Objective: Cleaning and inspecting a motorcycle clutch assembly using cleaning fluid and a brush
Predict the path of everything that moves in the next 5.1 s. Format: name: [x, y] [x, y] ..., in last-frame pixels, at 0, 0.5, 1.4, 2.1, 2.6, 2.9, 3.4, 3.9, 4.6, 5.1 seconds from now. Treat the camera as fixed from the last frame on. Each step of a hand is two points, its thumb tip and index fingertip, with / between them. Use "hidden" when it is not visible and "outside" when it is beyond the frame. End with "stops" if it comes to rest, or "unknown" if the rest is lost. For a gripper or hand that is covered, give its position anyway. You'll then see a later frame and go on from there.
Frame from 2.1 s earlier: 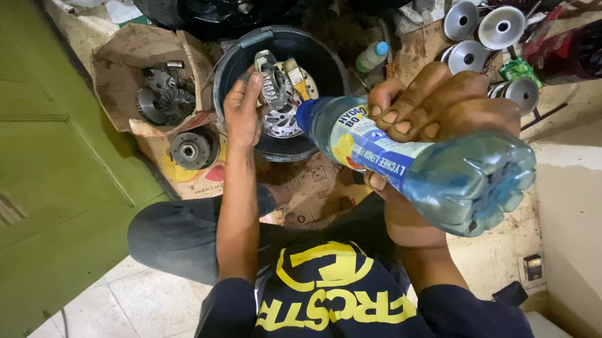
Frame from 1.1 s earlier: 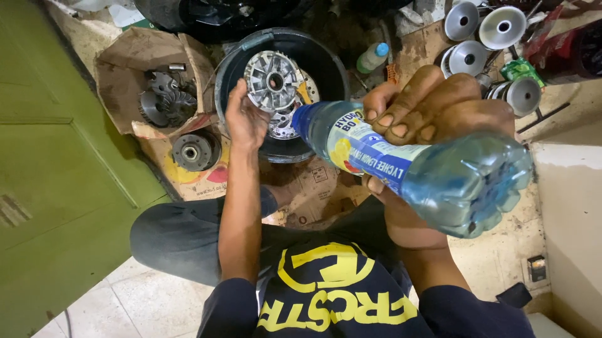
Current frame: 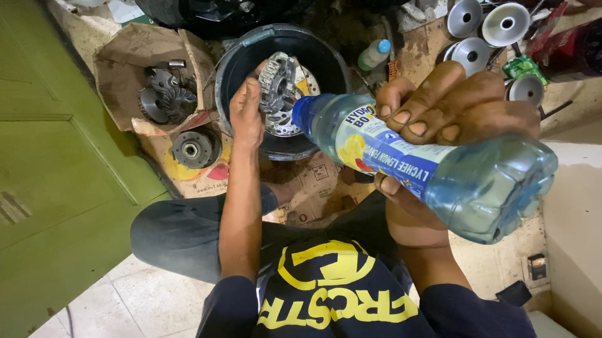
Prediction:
blue plastic bottle: [414, 160] [413, 160] [406, 163] [407, 154] [419, 154] [419, 156] [415, 158] [406, 149] [415, 150] [422, 159]
finned silver clutch pulley: [278, 83] [278, 83] [272, 80] [262, 70] [260, 68] [261, 73] [268, 81] [273, 83] [286, 87] [285, 75]
left hand: [254, 83]/[268, 65] [250, 84]/[267, 65] [242, 89]/[256, 67] [240, 83]/[252, 66] [224, 71]/[248, 61] [231, 77]/[248, 75] [256, 75]/[252, 64] [289, 94]/[273, 70] [282, 89]/[274, 67] [292, 97]/[272, 65]
right hand: [379, 176]/[446, 132] [383, 179]/[448, 128] [372, 191]/[422, 134] [367, 177]/[406, 126] [372, 170]/[429, 110] [376, 173]/[438, 116] [379, 168]/[450, 115] [370, 164]/[439, 118] [367, 158]/[494, 111] [374, 173]/[437, 134]

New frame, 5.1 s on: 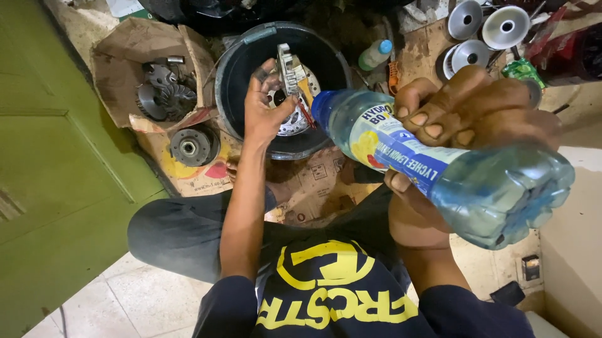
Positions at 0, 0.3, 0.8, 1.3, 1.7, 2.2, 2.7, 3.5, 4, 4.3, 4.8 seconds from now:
blue plastic bottle: [431, 161] [430, 163] [425, 166] [415, 166] [415, 165] [423, 165] [427, 165] [430, 164] [419, 151] [372, 39] [360, 79]
finned silver clutch pulley: [287, 73] [286, 79] [287, 74] [279, 63] [278, 62] [285, 67] [291, 72] [292, 71] [287, 67] [270, 69] [277, 77]
left hand: [294, 96]/[274, 63] [280, 82]/[273, 65] [287, 87]/[272, 60] [282, 87]/[261, 57] [283, 89]/[261, 58] [292, 87]/[272, 58] [294, 89]/[271, 60] [301, 92]/[279, 63] [301, 93]/[272, 60] [284, 89]/[255, 60] [292, 95]/[264, 65]
right hand: [382, 175]/[448, 137] [384, 174]/[440, 124] [386, 183]/[428, 119] [378, 184]/[451, 115] [372, 189]/[451, 130] [368, 180]/[456, 126] [377, 160]/[481, 107] [372, 154]/[490, 113] [375, 149]/[507, 116] [389, 23]/[387, 7] [373, 61]/[364, 56]

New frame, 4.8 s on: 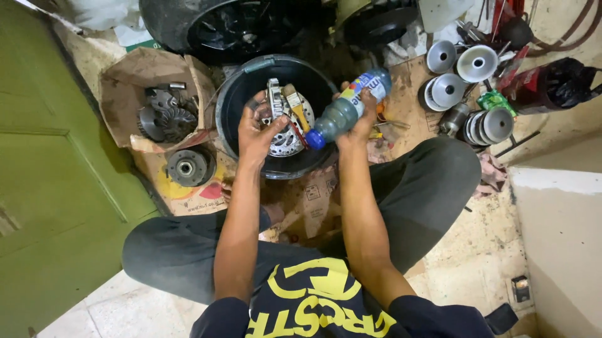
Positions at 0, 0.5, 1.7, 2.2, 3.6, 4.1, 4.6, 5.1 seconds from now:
blue plastic bottle: [351, 106] [351, 93] [394, 151] [395, 163] [410, 169] [411, 175] [404, 166] [418, 158]
finned silver clutch pulley: [276, 103] [281, 109] [288, 104] [292, 102] [297, 101] [296, 101] [289, 103] [298, 103]
left hand: [289, 119]/[263, 92] [274, 115]/[272, 99] [292, 115]/[279, 96] [300, 121]/[279, 95] [304, 127]/[282, 94] [303, 128]/[279, 93] [302, 135]/[283, 98] [301, 133]/[298, 108]
right hand: [363, 90]/[354, 86] [342, 101]/[356, 49] [383, 156]/[399, 128] [364, 180]/[420, 132] [379, 183]/[440, 142] [383, 191]/[437, 146] [369, 182]/[429, 142] [387, 163]/[450, 133]

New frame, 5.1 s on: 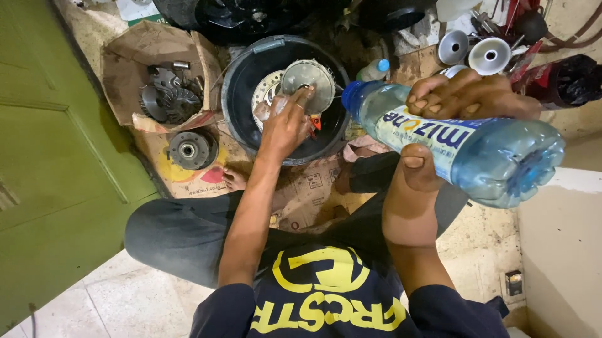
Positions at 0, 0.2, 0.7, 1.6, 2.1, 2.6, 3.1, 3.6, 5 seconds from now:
blue plastic bottle: [447, 139] [449, 139] [446, 84] [420, 92] [420, 80] stops
finned silver clutch pulley: [308, 86] [308, 87] [304, 90] [285, 103] [287, 98] [279, 103] [271, 104] stops
red-handled metal tool: [307, 125] [307, 125] [307, 125] [307, 125] [307, 125] [307, 125] [297, 111] [298, 106] [289, 98]
left hand: [308, 119]/[308, 91] [306, 117]/[310, 92] [307, 120]/[305, 88] [284, 124]/[290, 99] [308, 119]/[273, 86] [297, 122]/[266, 82] [288, 121]/[255, 80] [294, 118]/[262, 81] [292, 117]/[262, 81]
right hand: [412, 144]/[482, 114] [419, 142]/[485, 110] [458, 88]/[457, 52] [405, 87]/[426, 86] [415, 90]/[427, 70] [332, 106]/[340, 102] [299, 124]/[302, 113] [311, 112]/[315, 122] [298, 119]/[303, 120]

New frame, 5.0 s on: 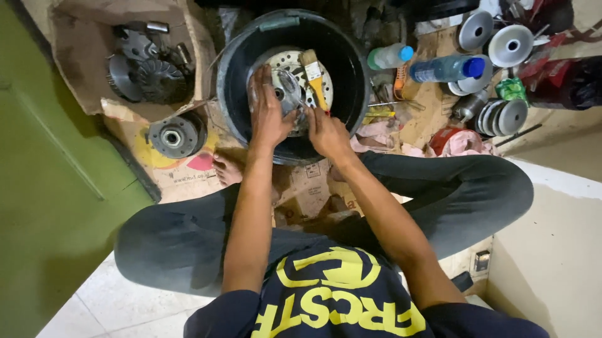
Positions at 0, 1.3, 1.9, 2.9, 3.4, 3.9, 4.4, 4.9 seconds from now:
yellow-handled paintbrush: [316, 82] [322, 87] [306, 104] [318, 119] [320, 99] [324, 100] [316, 129] [307, 100]
red-handled metal tool: [305, 100] [303, 87] stops
left hand: [298, 111]/[268, 69] [297, 121]/[276, 72] [306, 109]/[273, 72] [300, 113]/[277, 70] [301, 116]/[277, 71] [301, 115]/[280, 72] [286, 117]/[278, 72] [294, 117]/[268, 71]
right hand: [307, 116]/[312, 116] [322, 101]/[332, 89] [310, 110]/[310, 98] [310, 114]/[312, 110] [310, 96]/[312, 91] [314, 95]/[311, 92] [299, 127]/[303, 121] [299, 85]/[300, 83]

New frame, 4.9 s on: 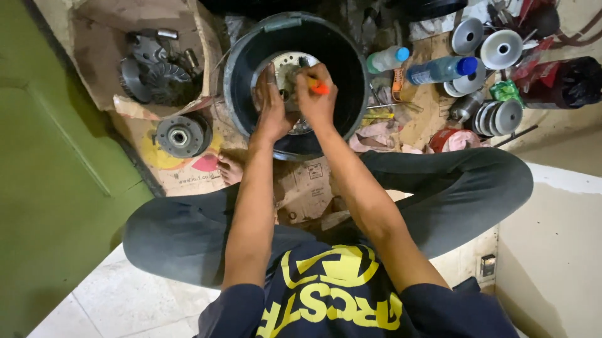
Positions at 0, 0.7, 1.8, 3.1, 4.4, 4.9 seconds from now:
blue plastic bottle: [440, 70] [440, 70] [440, 70] [495, 68] [459, 185] [461, 191]
finned silver clutch pulley: [283, 93] [285, 93] [280, 89] [297, 93] [308, 96] [312, 93]
yellow-handled paintbrush: [311, 84] [316, 108] [327, 119] stops
left hand: [296, 112]/[272, 66] [295, 116]/[272, 65] [295, 117]/[261, 57] [275, 104]/[293, 79] [336, 106]/[297, 70] [330, 105]/[304, 64]
right hand: [302, 76]/[303, 74] [304, 105]/[309, 103] [400, 82]/[401, 75] [494, 75]/[490, 50] [407, 169]/[456, 148] [425, 197]/[480, 157]

